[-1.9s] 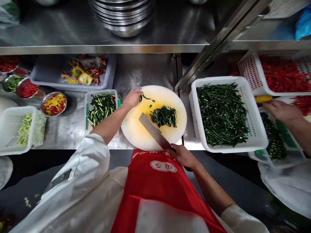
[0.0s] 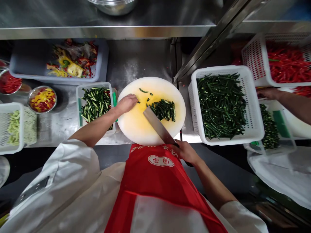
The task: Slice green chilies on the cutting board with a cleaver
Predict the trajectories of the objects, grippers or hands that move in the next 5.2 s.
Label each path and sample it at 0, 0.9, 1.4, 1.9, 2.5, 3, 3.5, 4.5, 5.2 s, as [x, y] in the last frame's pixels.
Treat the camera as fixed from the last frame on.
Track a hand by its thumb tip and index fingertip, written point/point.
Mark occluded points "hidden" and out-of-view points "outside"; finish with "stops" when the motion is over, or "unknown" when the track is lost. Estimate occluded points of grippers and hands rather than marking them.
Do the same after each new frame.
steel cleaver with black handle: [159, 127] [158, 123] [153, 115] [156, 128] [159, 124] [153, 115] [190, 119] [169, 120] [107, 116]
pile of sliced green chilies: [163, 110] [163, 110] [163, 110] [163, 110] [163, 110] [163, 110] [163, 110] [167, 115] [92, 103]
short green chili: [138, 102] [148, 120] [148, 120] hidden hidden hidden hidden hidden hidden
curved green chili: [143, 91] [143, 91] [143, 91] [143, 94] [148, 121] [147, 122] hidden hidden hidden
left hand: [137, 103]/[138, 105] [147, 121]/[148, 122] [147, 120]/[147, 122] [140, 93]/[142, 95] [147, 120]/[148, 122] [147, 120]/[148, 122] [149, 100]/[148, 96] [164, 106]/[159, 101] [105, 93]/[104, 89]
right hand: [171, 145]/[174, 149] [170, 142]/[173, 146] [164, 135]/[165, 137] [170, 146]/[173, 151] [169, 142]/[170, 146] [163, 135]/[165, 139] [190, 137]/[193, 141] [173, 136]/[174, 134] [112, 128]/[113, 126]

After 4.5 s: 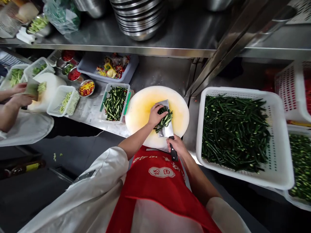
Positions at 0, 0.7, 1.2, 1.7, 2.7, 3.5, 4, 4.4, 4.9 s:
steel cleaver with black handle: [167, 126] [117, 106] [127, 104] [160, 128] [147, 128] [150, 115] [152, 126] [153, 124] [151, 126]
pile of sliced green chilies: [164, 119] [115, 95] [115, 100] stops
left hand: [166, 112]/[163, 107] [122, 90]/[123, 87] [124, 98]/[125, 91] [121, 106]/[123, 100] [145, 115]/[144, 110] [121, 90]/[124, 88] [118, 95]/[119, 95] [131, 106]/[134, 107] [127, 98]/[130, 96]
right hand: [166, 141]/[168, 140] [117, 116]/[118, 115] [122, 123]/[123, 124] [147, 146]/[149, 149] [147, 142]/[150, 143] [143, 134]/[146, 138] [143, 143]/[145, 147] [144, 142]/[146, 145] [141, 143]/[143, 146]

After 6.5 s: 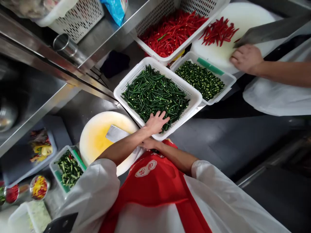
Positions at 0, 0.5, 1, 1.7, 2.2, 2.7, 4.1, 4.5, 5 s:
steel cleaver with black handle: [118, 135] [117, 136] [118, 139] [124, 141] [124, 135] [124, 130] [130, 135] [129, 137] [128, 134]
handful of whole green chilies: hidden hidden [157, 124] [85, 124] [92, 136] [93, 139] [91, 125] stops
handful of whole green chilies: hidden hidden hidden hidden hidden hidden hidden [142, 98] [137, 94]
left hand: [160, 128]/[170, 117] [161, 125]/[169, 116] [162, 122]/[168, 112] [104, 126]/[103, 115] [102, 138]/[98, 129] [102, 134]/[96, 125] [145, 93]/[144, 80] [147, 94]/[144, 84] [144, 90]/[141, 82]
right hand: [138, 145]/[137, 143] [137, 143]/[139, 144] [138, 145]/[142, 147] [136, 146]/[140, 145] [137, 143]/[140, 143] [137, 141]/[139, 139] stops

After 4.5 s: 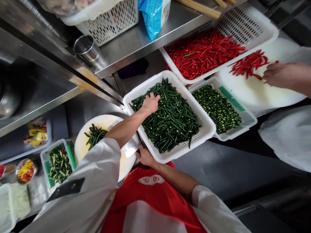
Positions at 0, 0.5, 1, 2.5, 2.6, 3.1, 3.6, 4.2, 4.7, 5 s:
steel cleaver with black handle: [129, 146] [128, 143] [128, 142] [118, 146] [117, 148] [112, 150] [121, 149] [124, 143] [125, 141] [126, 141]
handful of whole green chilies: [95, 135] [95, 135] [95, 135] [99, 138] [98, 140] [96, 142] [98, 145] [95, 153] [90, 151] [83, 157]
handful of whole green chilies: [152, 109] [148, 104] [147, 109] [100, 141] [98, 143] [97, 145] [99, 147] [96, 155] [91, 153] [84, 159]
left hand: [158, 107]/[158, 95] [157, 103]/[155, 93] [158, 106]/[158, 98] [97, 150]/[93, 140] [97, 152]/[93, 141] [90, 155]/[87, 150] [99, 136]/[94, 128] [104, 139]/[104, 133] [99, 150]/[95, 144] [91, 150]/[92, 143]
right hand: [136, 152]/[139, 150] [136, 152]/[138, 148] [136, 152]/[138, 148] [126, 170]/[129, 161] [123, 173]/[125, 162] [117, 171]/[123, 170] [126, 173]/[131, 173] [133, 164]/[134, 161] stops

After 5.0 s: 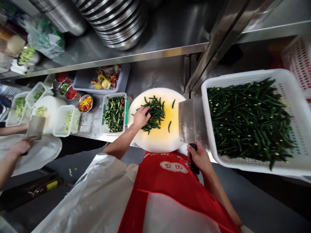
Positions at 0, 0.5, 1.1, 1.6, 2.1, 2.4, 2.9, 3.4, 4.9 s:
steel cleaver with black handle: [188, 122] [186, 121] [185, 121] [187, 120] [186, 120] [185, 118] [183, 118] [182, 114] [183, 120]
handful of whole green chilies: [154, 113] [146, 113] stops
handful of whole green chilies: [154, 116] [146, 115] stops
straight green chili: [173, 104] [173, 104] [173, 103] [168, 108] [173, 111] [173, 113] [173, 112] [171, 110] [171, 110]
left hand: [148, 113]/[149, 107] [143, 110]/[142, 107] [173, 108]/[176, 103] [163, 112]/[169, 111] [172, 111]/[174, 113] [171, 111]/[171, 114] [171, 111]/[170, 113] [171, 124]/[168, 123] [156, 97]/[154, 96]
right hand: [187, 145]/[188, 145] [187, 144]/[188, 144] [187, 144]/[186, 141] [187, 143]/[187, 144] [191, 142]/[192, 144] [193, 139]/[194, 143] [194, 139]/[196, 143] [190, 135]/[191, 139] [191, 143]/[192, 148]

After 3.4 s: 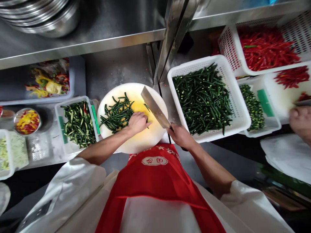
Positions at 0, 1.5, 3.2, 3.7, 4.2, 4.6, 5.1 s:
steel cleaver with black handle: [156, 109] [158, 115] [158, 107] [155, 123] [156, 134] [150, 120] [155, 115]
left hand: [149, 120]/[145, 120] [127, 96]/[124, 95] [97, 107]/[95, 106] [59, 88]/[53, 91] [61, 85]/[54, 78] [128, 106]/[128, 106] [141, 112]/[142, 111]
right hand: [167, 128]/[169, 131] [170, 135]/[171, 138] [168, 129]/[172, 134] [159, 146]/[163, 150] [152, 157]/[154, 159] [155, 141]/[158, 144] [165, 132]/[166, 135]

